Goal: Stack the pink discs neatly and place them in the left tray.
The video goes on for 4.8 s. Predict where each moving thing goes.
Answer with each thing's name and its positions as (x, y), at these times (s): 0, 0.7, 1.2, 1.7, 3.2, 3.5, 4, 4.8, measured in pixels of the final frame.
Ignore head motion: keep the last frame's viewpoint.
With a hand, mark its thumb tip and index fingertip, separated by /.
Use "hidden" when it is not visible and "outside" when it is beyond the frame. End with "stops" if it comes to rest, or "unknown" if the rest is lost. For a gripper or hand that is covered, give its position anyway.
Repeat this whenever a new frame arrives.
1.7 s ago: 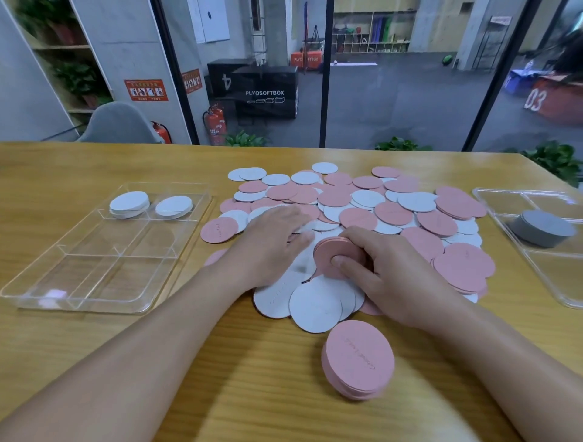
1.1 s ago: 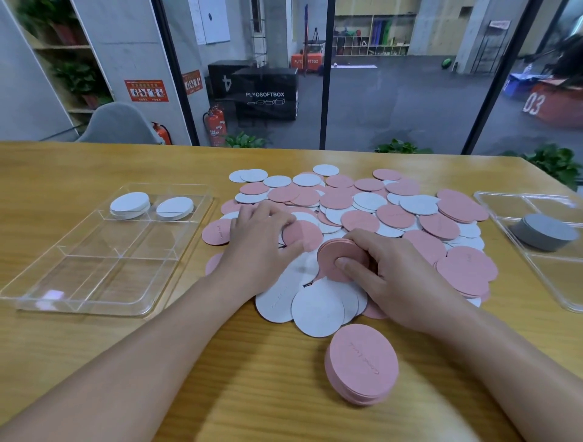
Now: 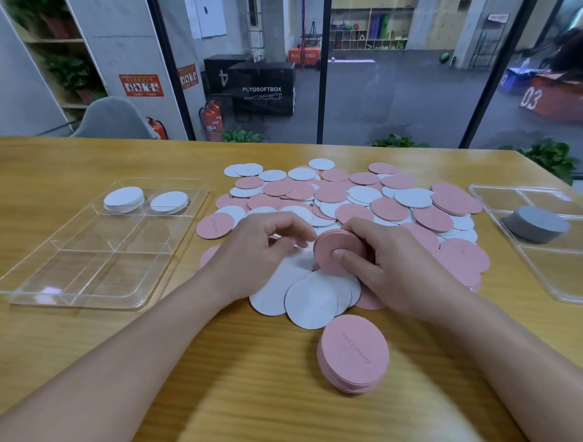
small bunch of pink discs: (339, 252) (356, 251) (358, 248) (354, 248) (358, 249) (357, 249) (360, 243) (345, 257)
pink disc: hidden (320, 271) (323, 269) (308, 237) hidden hidden hidden hidden
left hand: (286, 241)/(308, 240) (325, 269)/(341, 260) (321, 271)/(325, 259) (295, 225)/(293, 230) (323, 277)/(326, 251) (317, 265)/(322, 260) (304, 236)/(302, 247) (309, 250)/(324, 244)
right hand: (341, 254)/(349, 256) (359, 253)/(371, 258) (359, 249)/(372, 254) (357, 248)/(364, 252) (360, 248)/(366, 253) (359, 248)/(367, 255) (363, 241)/(371, 250) (348, 261)/(351, 255)

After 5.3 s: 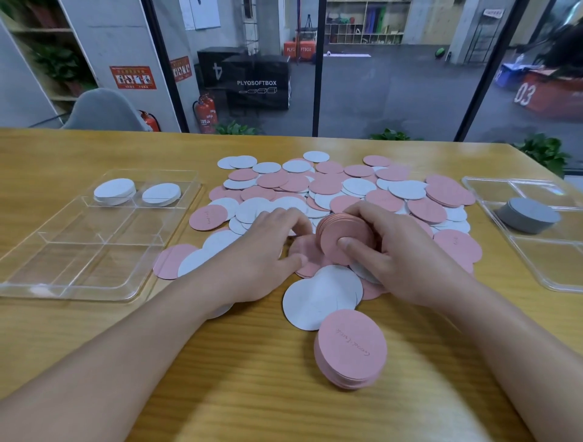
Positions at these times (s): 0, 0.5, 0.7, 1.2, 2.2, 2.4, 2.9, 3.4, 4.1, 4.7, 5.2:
small bunch of pink discs: (344, 238) (348, 236) (348, 235) (339, 244) (345, 241) (335, 243) (315, 245) (335, 234) (351, 341) hidden hidden
pink disc: (308, 254) (301, 233) (306, 240) hidden hidden hidden hidden hidden hidden hidden hidden
pink disc: hidden (311, 264) (311, 264) (309, 264) (303, 237) (305, 243) hidden hidden hidden hidden hidden
left hand: (303, 257)/(312, 239) (288, 225)/(290, 217) (291, 233)/(301, 220) (305, 253)/(314, 247) (286, 234)/(299, 211) (293, 239)/(305, 231) (304, 256)/(304, 252) (319, 235)/(315, 244) (328, 323)/(341, 340) (330, 235)/(338, 240) (346, 216)/(356, 224)
right hand: (347, 244)/(343, 231) (351, 241)/(352, 234) (349, 238)/(351, 231) (344, 250)/(346, 248) (348, 244)/(352, 243) (341, 248)/(339, 230) (313, 260)/(327, 250) (361, 228)/(359, 225) (374, 332)/(374, 331) (388, 251)/(389, 262) (400, 239)/(397, 244)

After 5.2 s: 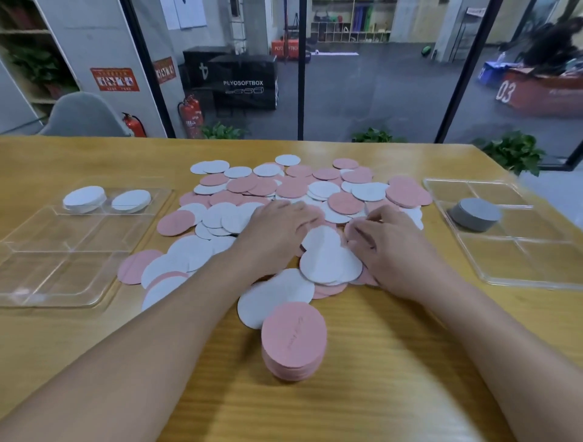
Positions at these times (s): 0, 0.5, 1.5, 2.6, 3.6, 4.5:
small bunch of pink discs: (359, 231) (343, 244) (345, 244) (353, 236) stops
pink disc: hidden (291, 231) (312, 241) hidden hidden hidden
left hand: (305, 219)/(317, 226) (300, 235)/(290, 217) (302, 223)/(303, 229) (308, 232)/(301, 218) (320, 250)/(312, 229) (300, 235)/(333, 232)
right hand: (353, 240)/(353, 244) (340, 252)/(349, 237) (344, 246)/(344, 214) (353, 236)/(367, 247) (355, 235)/(373, 246) (354, 234)/(362, 244)

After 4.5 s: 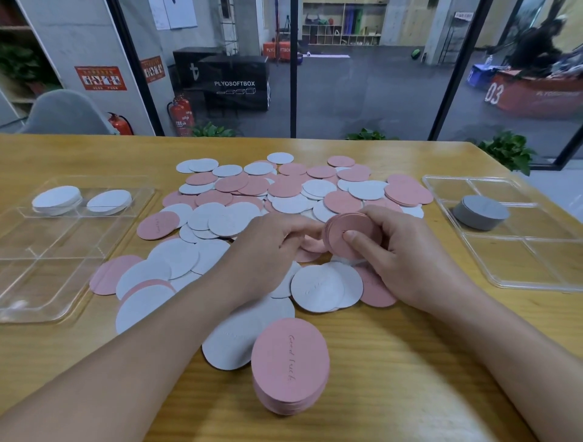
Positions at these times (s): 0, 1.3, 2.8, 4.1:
small bunch of pink discs: (351, 237) (345, 240) (346, 242) (320, 237)
left hand: (294, 236)/(331, 233) (303, 231)/(313, 230) (295, 215)/(292, 221) (298, 242)/(290, 257)
right hand: (353, 234)/(362, 245) (347, 242)/(342, 227) (347, 242)/(355, 247) (342, 234)/(344, 225)

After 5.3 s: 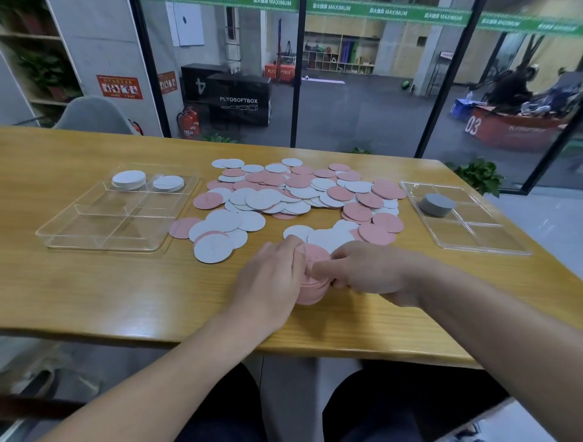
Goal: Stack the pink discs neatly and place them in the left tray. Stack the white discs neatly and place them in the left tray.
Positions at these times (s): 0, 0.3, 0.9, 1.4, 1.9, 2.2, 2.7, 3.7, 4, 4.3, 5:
tall stack of pink discs: (312, 278) (308, 276) (318, 274) (319, 274) (321, 277) (322, 281) (175, 201) (100, 189) stops
left hand: (296, 248)/(301, 261) (293, 251)/(298, 261) (317, 298)/(299, 241) (320, 294)/(297, 230) (311, 297)/(312, 258) (310, 295)/(314, 261) (164, 216)/(168, 199) (85, 192)/(83, 183) (85, 195)/(78, 191) (103, 197)/(101, 202) (266, 229)/(262, 211)
right hand: (310, 275)/(331, 282) (308, 276)/(319, 285) (322, 296)/(332, 243) (328, 298)/(337, 238) (328, 297)/(330, 247) (335, 293)/(335, 260) (182, 184)/(196, 211) (104, 173)/(124, 193) (109, 175)/(123, 192) (128, 160)/(147, 184) (287, 268)/(293, 243)

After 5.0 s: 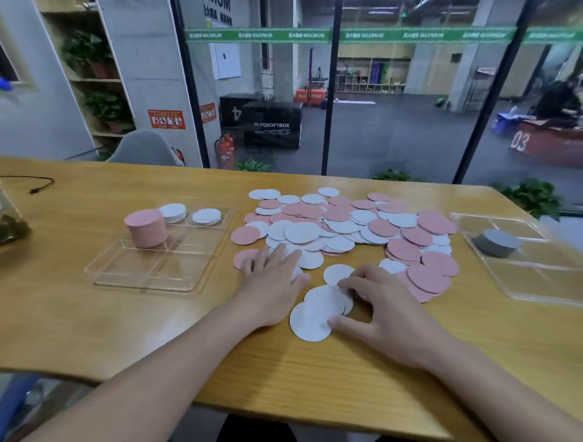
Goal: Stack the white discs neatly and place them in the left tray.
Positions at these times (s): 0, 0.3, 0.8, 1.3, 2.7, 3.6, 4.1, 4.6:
small bunch of white discs: (339, 274) (339, 274) (343, 268) (338, 261) (367, 263) (367, 266) (369, 262) (364, 270)
white disc: (330, 300) (330, 300) (330, 300) (330, 300) (333, 301) (325, 295) (331, 271) hidden
left hand: (306, 271)/(301, 249) (318, 243)/(318, 239) (334, 246)/(336, 257) (330, 255)/(328, 260) (337, 286)/(334, 274) (335, 282)/(328, 279) (331, 257)/(332, 256) (336, 270)/(343, 257)
right hand: (331, 321)/(336, 288) (347, 285)/(347, 263) (349, 261)/(356, 259) (372, 282)/(373, 268) (368, 265)/(377, 270) (368, 268)/(372, 272) (369, 263)/(377, 270) (364, 273)/(368, 276)

